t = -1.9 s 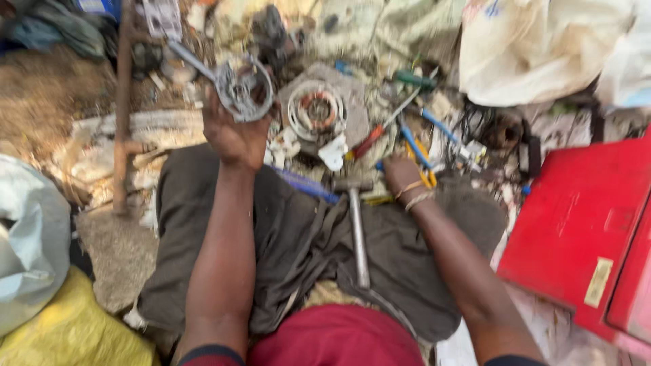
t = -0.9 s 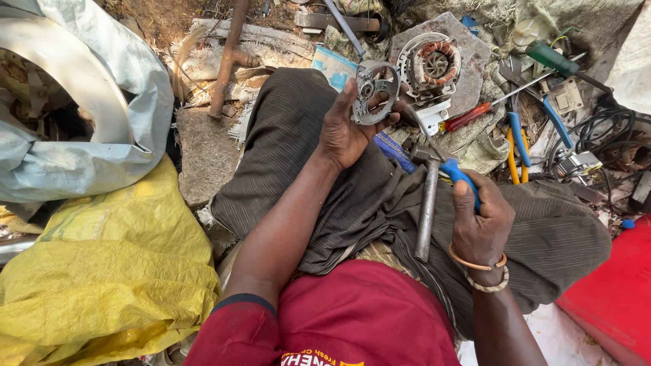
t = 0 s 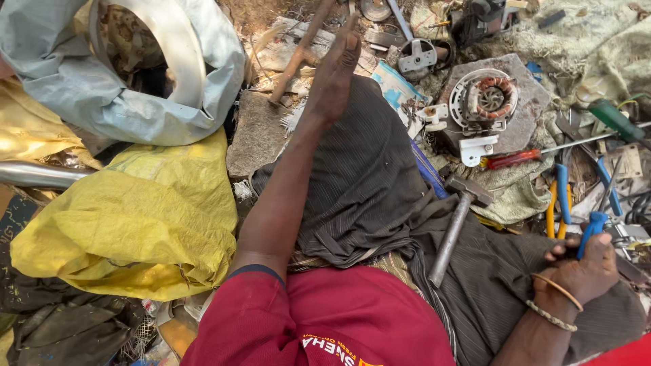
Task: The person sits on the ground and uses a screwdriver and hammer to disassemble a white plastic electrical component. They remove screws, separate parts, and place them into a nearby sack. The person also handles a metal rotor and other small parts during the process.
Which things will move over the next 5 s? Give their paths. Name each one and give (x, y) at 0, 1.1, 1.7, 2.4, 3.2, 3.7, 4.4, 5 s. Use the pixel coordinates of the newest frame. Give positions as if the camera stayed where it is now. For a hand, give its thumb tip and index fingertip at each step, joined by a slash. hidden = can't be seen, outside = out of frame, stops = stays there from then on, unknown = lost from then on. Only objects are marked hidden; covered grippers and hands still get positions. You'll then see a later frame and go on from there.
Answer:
blue-handled screwdriver: (596, 222) (558, 198) (565, 203) (562, 157) stops
steel hammer: (457, 223) (457, 223) (457, 223) (464, 219) (492, 166) (497, 221) (449, 224) (442, 227)
checked cloth with light blue waistband: hidden outside (293, 15) stops
copper-wound stator ring: (491, 99) (491, 99) (484, 98) (490, 102) (514, 94) (433, 31) (379, 17) (379, 17)
left hand: (353, 50)/(357, 14) outside (478, 138)/(482, 64) (492, 131)/(497, 74) (507, 139)/(524, 78) (458, 30)/(423, 25) (449, 138)/(449, 103) (444, 110)/(458, 78)
right hand: (609, 239)/(585, 241) (566, 205)/(555, 206) (500, 221)/(514, 216) (466, 198)/(458, 196) (477, 170)/(495, 164) (481, 223)/(485, 215) (436, 217)/(450, 212) (545, 185)/(553, 186)

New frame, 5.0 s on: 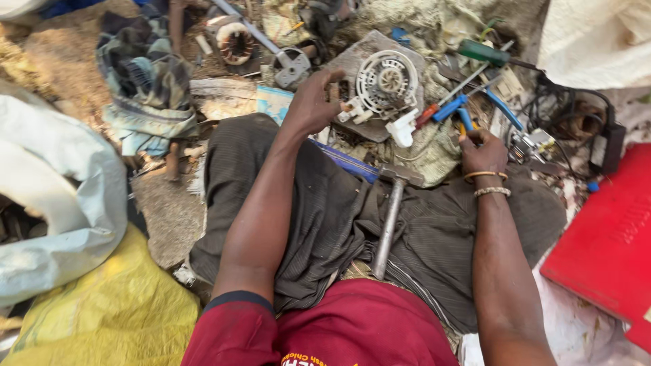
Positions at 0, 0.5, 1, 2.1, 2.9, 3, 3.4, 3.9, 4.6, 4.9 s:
checked cloth with light blue waistband: (145, 81) (145, 81) (147, 79) (117, 109) (150, 102) (149, 103) (154, 117) (156, 112) (104, 95) (151, 111)
left hand: (344, 107)/(342, 73) (316, 61)/(294, 27) (160, 129)/(167, 133) (111, 132)/(99, 140) (161, 136)/(134, 133) (173, 139)/(142, 126) (174, 146)/(137, 144) (175, 148)/(147, 120) (112, 135)/(109, 137) (131, 148)/(138, 147)
right hand: (459, 131)/(467, 127) (451, 130)/(456, 122) (443, 118)/(448, 115) (526, 101)/(531, 92) (475, 102)/(473, 98) (480, 102)/(478, 95) (462, 119)/(471, 98) (464, 113)/(479, 100) unknown

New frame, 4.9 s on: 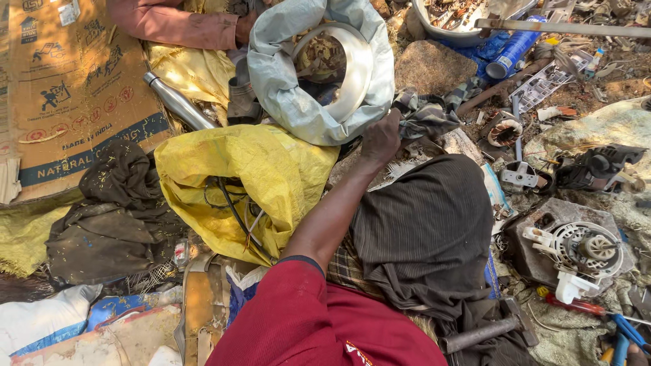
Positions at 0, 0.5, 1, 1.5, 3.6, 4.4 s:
white plastic motor housing with rotor: (587, 251) (587, 251) (587, 251) (584, 249) outside (582, 240)
left hand: (395, 117)/(397, 121) (410, 133)/(406, 104) (554, 197)/(550, 194) (550, 209)/(543, 205) (641, 221)/(646, 218) (423, 129)/(418, 111)
right hand: (611, 316)/(624, 323) (620, 333)/(632, 339) (649, 276)/outside (610, 252)/(618, 254) (555, 304)/(554, 306) outside/(578, 294)

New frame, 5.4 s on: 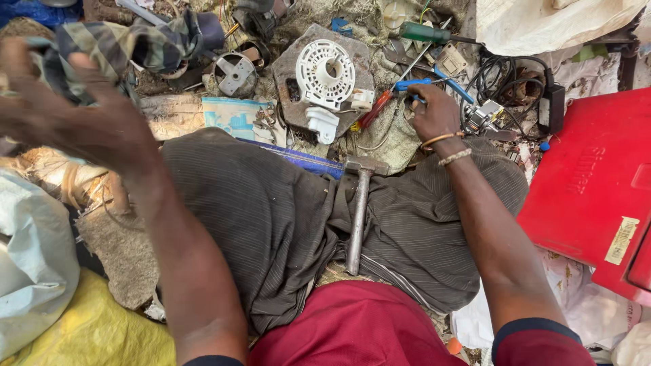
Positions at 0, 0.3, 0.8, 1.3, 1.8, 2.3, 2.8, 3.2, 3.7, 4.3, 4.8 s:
blue-handled screwdriver: (423, 82) (410, 88) (366, 78) (368, 69) (371, 64) (353, 61) (366, 66) (369, 67) (360, 66) (372, 87) (427, 138)
checked cloth with light blue waistband: (122, 51) (71, 93) stops
left hand: (76, 56)/(37, 58) (300, 73)/(290, 71) (328, 97)/(340, 85) (330, 97)/(346, 86) (339, 113)/(314, 45) (339, 114)/(311, 45) (339, 111)/(312, 44) (341, 110)/(315, 43) (340, 110)/(317, 46) (337, 106)/(318, 52) (332, 88)/(321, 86)
right hand: (416, 101)/(406, 88) (408, 88)/(407, 81) (373, 79)/(382, 64) (368, 64)/(384, 57) (369, 62)/(380, 70) (356, 63)/(359, 42) (370, 71)/(383, 66) (367, 78)/(379, 56) (356, 81)/(364, 58) (365, 83)/(386, 83) (435, 131)/(435, 141)

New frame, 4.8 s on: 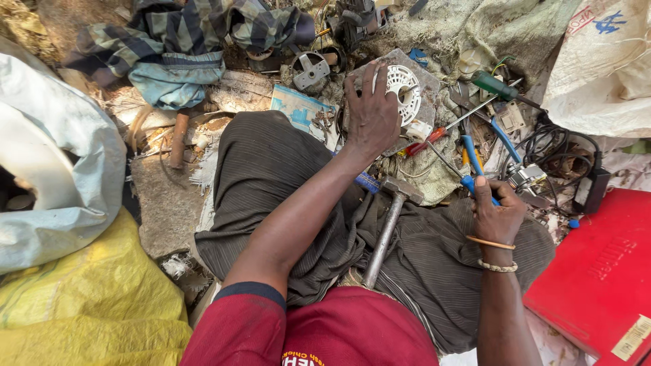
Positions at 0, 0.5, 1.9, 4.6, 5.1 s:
blue-handled screwdriver: (468, 183) (459, 186) (447, 188) hidden hidden
white plastic motor housing with rotor: (398, 95) (399, 93) (395, 93) (395, 149) (395, 149)
right hand: (479, 179)/(476, 188) (473, 183)/(467, 191) (456, 188)/(455, 190) (555, 323)/(555, 288) (491, 281)/(500, 262)

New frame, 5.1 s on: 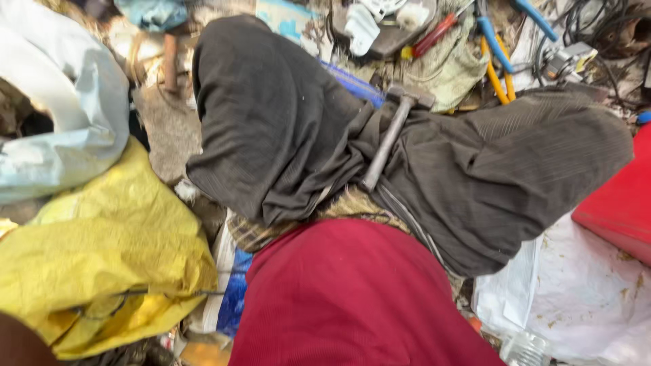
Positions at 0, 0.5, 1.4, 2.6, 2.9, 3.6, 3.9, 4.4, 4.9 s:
white plastic motor housing with rotor: (378, 8) (378, 8) outside outside outside stops
right hand: (521, 181)/(534, 160) (513, 131)/(532, 103) outside outside outside outside outside outside (403, 0)/outside

